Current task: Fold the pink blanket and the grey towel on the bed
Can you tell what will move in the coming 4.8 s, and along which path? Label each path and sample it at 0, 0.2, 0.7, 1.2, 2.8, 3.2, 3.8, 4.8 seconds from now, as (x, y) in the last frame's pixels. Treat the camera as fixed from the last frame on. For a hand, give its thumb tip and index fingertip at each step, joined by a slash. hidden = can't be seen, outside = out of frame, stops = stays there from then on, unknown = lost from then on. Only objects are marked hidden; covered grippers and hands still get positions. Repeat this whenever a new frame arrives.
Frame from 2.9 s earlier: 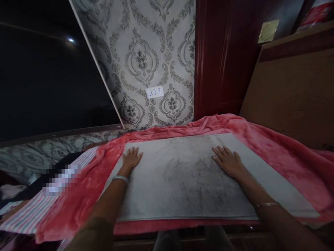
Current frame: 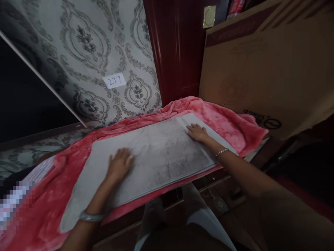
grey towel: (151, 157) (151, 157) (151, 157) (151, 157) (164, 153) (180, 152) (180, 151) (176, 150)
left hand: (137, 153)/(137, 148) (183, 160)/(183, 147) (178, 186)/(181, 167) (137, 181)/(136, 167) (89, 161)/(93, 153) (162, 157)/(169, 149) (171, 153)/(170, 143) (132, 168)/(130, 161)
right hand: (187, 131)/(186, 127) (189, 136)/(189, 131) (190, 138)/(190, 132) (191, 138)/(191, 132) (191, 141)/(191, 134) (191, 140)/(190, 134) (191, 140)/(190, 134) (173, 155)/(179, 161)

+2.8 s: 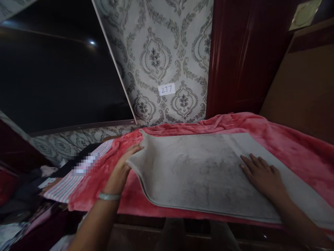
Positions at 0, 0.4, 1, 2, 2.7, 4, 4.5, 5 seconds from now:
grey towel: (214, 171) (225, 174) (224, 172) (220, 170) (220, 170) (218, 172) (217, 173) (214, 172)
left hand: (141, 152)/(143, 146) (203, 172)/(212, 165) (213, 171)/(212, 159) (169, 171)/(165, 162) (167, 174)/(164, 164) (170, 174)/(162, 163) (166, 157)/(163, 153) (172, 143)/(168, 141)
right hand: (242, 166)/(241, 156) (242, 164)/(241, 156) (242, 164)/(241, 156) (216, 175)/(223, 184) (215, 183)/(223, 189) (217, 184)/(216, 179) (208, 162)/(209, 154) (195, 140)/(198, 142)

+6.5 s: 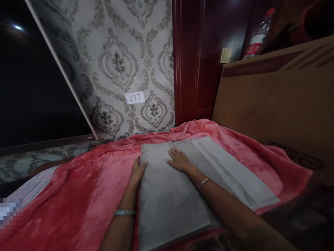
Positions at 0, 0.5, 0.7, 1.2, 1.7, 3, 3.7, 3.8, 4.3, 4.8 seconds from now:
grey towel: (190, 183) (195, 182) (196, 183) (193, 183) (190, 180) (191, 179) (174, 191) (175, 190) (173, 189) (175, 185)
left hand: (148, 160)/(140, 156) (147, 161)/(139, 156) (146, 162)/(138, 156) (145, 161)/(138, 156) (146, 162)/(138, 155) (146, 161)/(139, 155) (144, 159)/(146, 154) (145, 159)/(146, 154) (154, 159)/(153, 157) (155, 157)/(157, 147)
right hand: (167, 161)/(168, 151) (170, 177)/(168, 164) (173, 180)/(170, 167) (188, 201)/(183, 181) (197, 215)/(189, 194) (269, 183)/(260, 181) (182, 186)/(174, 182) (177, 208)/(163, 192) (177, 203)/(167, 190) (184, 222)/(164, 195)

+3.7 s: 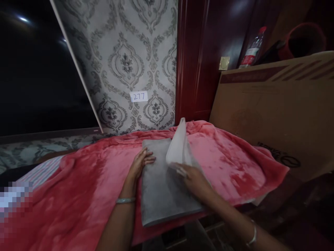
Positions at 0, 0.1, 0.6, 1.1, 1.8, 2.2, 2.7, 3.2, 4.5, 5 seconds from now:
left hand: (147, 151)/(148, 148) (147, 151)/(147, 148) (154, 153)/(153, 152) (155, 151)/(157, 142) (151, 156)/(153, 149) (151, 156)/(153, 150) (151, 156)/(153, 149) (175, 173)/(172, 159) (166, 149)/(169, 145) (164, 148)/(165, 143)
right hand: (179, 174)/(172, 171) (174, 193)/(162, 180) (174, 188)/(166, 177) (179, 205)/(163, 183) (182, 202)/(164, 189) (209, 198)/(189, 183) (209, 204)/(194, 183) (210, 204)/(192, 186) (165, 169)/(159, 160) (166, 163)/(161, 157)

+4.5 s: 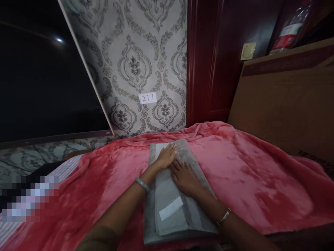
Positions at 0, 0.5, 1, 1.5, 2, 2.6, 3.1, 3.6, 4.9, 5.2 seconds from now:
left hand: (175, 153)/(178, 148) (173, 152)/(174, 146) (170, 148)/(168, 143) (171, 148)/(169, 143) (172, 163)/(173, 155) (168, 168)/(169, 160) (168, 168)/(169, 160) (168, 167)/(169, 160) (169, 174)/(170, 165) (171, 193)/(173, 178)
right hand: (172, 175)/(167, 164) (173, 169)/(169, 161) (178, 153)/(179, 147) (173, 193)/(166, 175) (173, 191)/(168, 177) (179, 215)/(170, 193) (175, 206)/(165, 195) (192, 199)/(187, 195) (186, 201)/(175, 184) (185, 208)/(179, 189)

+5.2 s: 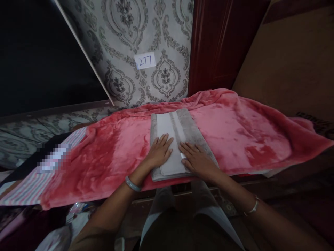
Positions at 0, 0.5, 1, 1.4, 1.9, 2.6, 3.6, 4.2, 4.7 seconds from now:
left hand: (171, 151)/(172, 140) (170, 150)/(170, 139) (164, 144)/(167, 144) (169, 126)/(166, 119) (165, 123)/(163, 118) (168, 150)/(164, 138) (152, 169)/(159, 160) (149, 171)/(165, 159) (173, 167)/(178, 158)
right hand: (182, 160)/(178, 148) (196, 148)/(191, 143) (176, 133)/(174, 126) (175, 122)/(175, 116) (175, 123)/(175, 117) (179, 124)/(180, 120) (212, 158)/(205, 147) (214, 168)/(207, 150) (221, 162)/(220, 143)

